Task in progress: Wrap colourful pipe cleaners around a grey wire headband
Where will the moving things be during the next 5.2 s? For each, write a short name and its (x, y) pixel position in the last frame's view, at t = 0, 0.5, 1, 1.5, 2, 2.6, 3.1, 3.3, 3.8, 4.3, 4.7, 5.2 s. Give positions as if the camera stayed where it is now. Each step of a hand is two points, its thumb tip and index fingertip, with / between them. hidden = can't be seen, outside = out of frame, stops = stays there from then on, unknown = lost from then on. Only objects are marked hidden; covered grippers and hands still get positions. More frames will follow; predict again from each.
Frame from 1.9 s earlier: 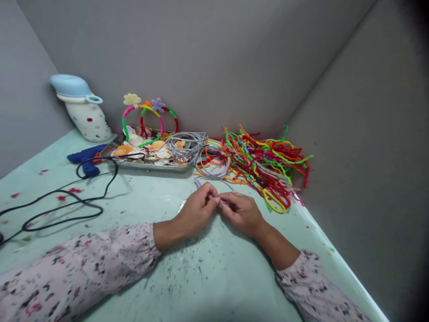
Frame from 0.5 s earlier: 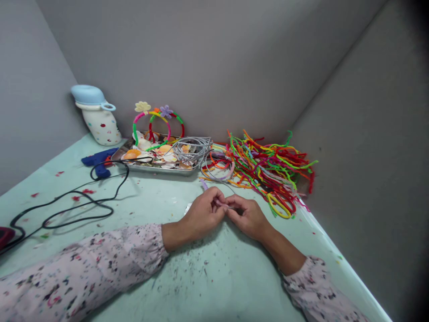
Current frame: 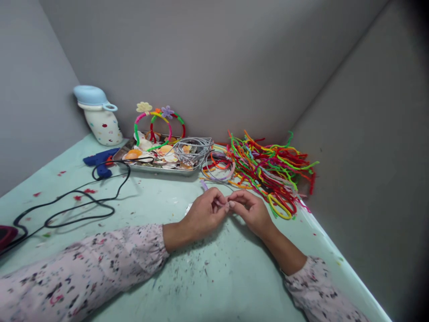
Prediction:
right hand: (230, 202)/(229, 200) (228, 203)/(227, 197) (230, 201)/(232, 194) (235, 198)/(234, 193) (234, 198)/(231, 200) (235, 198)/(233, 202) (234, 200)/(232, 204) (231, 205)/(230, 202) (231, 207)/(228, 205) (231, 208)/(228, 210) (233, 212)/(226, 215) (230, 205)/(229, 207)

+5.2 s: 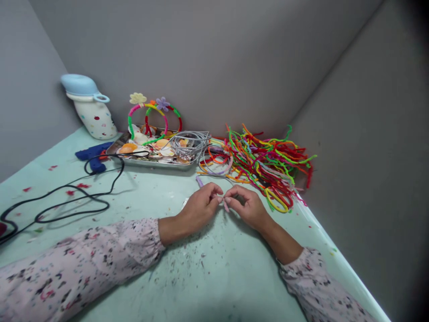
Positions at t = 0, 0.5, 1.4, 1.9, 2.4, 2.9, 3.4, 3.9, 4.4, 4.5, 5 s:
left hand: (219, 198)/(223, 197) (220, 198)/(221, 200) (220, 197)/(221, 199) (221, 197)/(221, 198) (221, 197)/(223, 198) (224, 198)/(223, 196) (225, 199)/(223, 200) (224, 198)/(224, 207) (222, 198)/(227, 202) (222, 197)/(228, 201) (221, 199)/(224, 206)
right hand: (227, 198)/(226, 201) (225, 200)/(224, 201) (226, 199)/(227, 201) (228, 197)/(227, 201) (224, 201)/(223, 192) (228, 197)/(227, 191) (227, 195)/(229, 187) (230, 193)/(233, 185) (232, 193)/(229, 191) (229, 196)/(228, 195) (228, 199)/(228, 201)

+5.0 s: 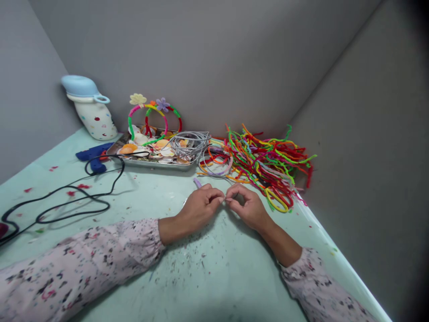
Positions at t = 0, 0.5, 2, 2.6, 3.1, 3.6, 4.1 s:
left hand: (221, 199)/(225, 206) (221, 198)/(224, 204) (218, 194)/(219, 195) (219, 196)/(220, 196) (223, 195)/(220, 197) (221, 196)/(221, 196) (220, 197)/(223, 205)
right hand: (228, 200)/(228, 201) (229, 201)/(226, 201) (227, 200)/(221, 197) (226, 200)/(224, 194) (227, 197)/(225, 188) stops

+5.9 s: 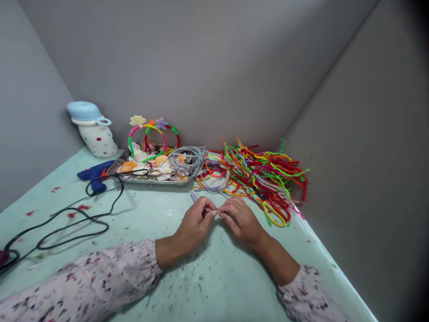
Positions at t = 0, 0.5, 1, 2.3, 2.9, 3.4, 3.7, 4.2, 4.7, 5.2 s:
grey wire headband with purple wrapping: (212, 201) (213, 203) (225, 202) (225, 240) (225, 243) (224, 239) stops
pale pink pipe cleaner: (216, 213) (219, 212) (202, 197) (211, 216) (211, 218) (207, 218) (207, 216) stops
left hand: (215, 211)/(215, 212) (218, 211)/(217, 211) (211, 203)/(211, 190) (218, 210)/(220, 217) (219, 212)/(218, 218) (214, 198)/(214, 212) (217, 206)/(213, 217) (216, 203)/(213, 215) (214, 203)/(215, 208) (215, 204)/(215, 210)
right hand: (222, 216)/(218, 214) (226, 214)/(221, 214) (250, 197)/(248, 195) (225, 208)/(222, 205) (225, 209)/(222, 208) (229, 206)/(226, 206) (229, 206)/(224, 205) (228, 204)/(224, 204) stops

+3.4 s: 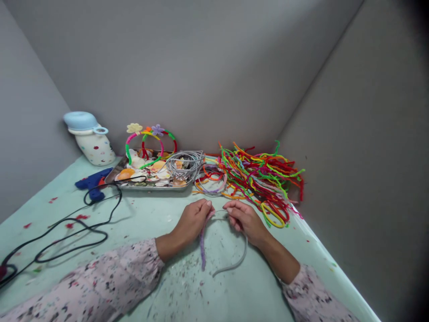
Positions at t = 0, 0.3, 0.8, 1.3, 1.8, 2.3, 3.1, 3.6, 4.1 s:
right hand: (228, 209)/(225, 209) (227, 209)/(223, 208) (227, 207)/(223, 207) (226, 206)/(223, 207) (226, 205)/(223, 207) (225, 206)/(222, 208) (225, 206)/(222, 207) (225, 201)/(224, 205) (242, 174)/(243, 172)

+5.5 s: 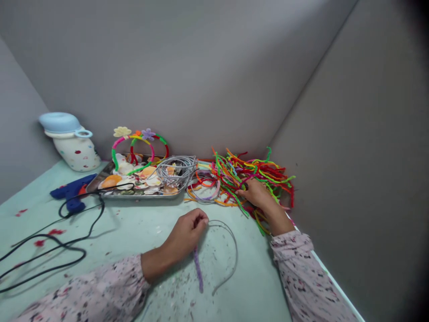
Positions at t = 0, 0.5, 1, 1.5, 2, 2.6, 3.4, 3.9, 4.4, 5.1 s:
pale lilac pipe cleaner: hidden hidden hidden hidden hidden hidden hidden (233, 167) (231, 172) (230, 175)
left hand: (206, 219)/(208, 225) (206, 220)/(208, 225) (205, 220)/(207, 225) (205, 221)/(207, 226) (205, 221)/(207, 226) (203, 217)/(207, 222) (215, 211)/(218, 205) (219, 194)/(222, 191) (221, 178)/(223, 176) (223, 176)/(224, 176)
right hand: (238, 191)/(243, 187) (246, 186)/(246, 179) (250, 187)/(244, 180) (250, 183)/(246, 178) (247, 181)/(245, 175) (247, 181)/(248, 178) (248, 184)/(245, 179) (249, 183)/(247, 177) (249, 185)/(246, 182) (245, 186)/(246, 185)

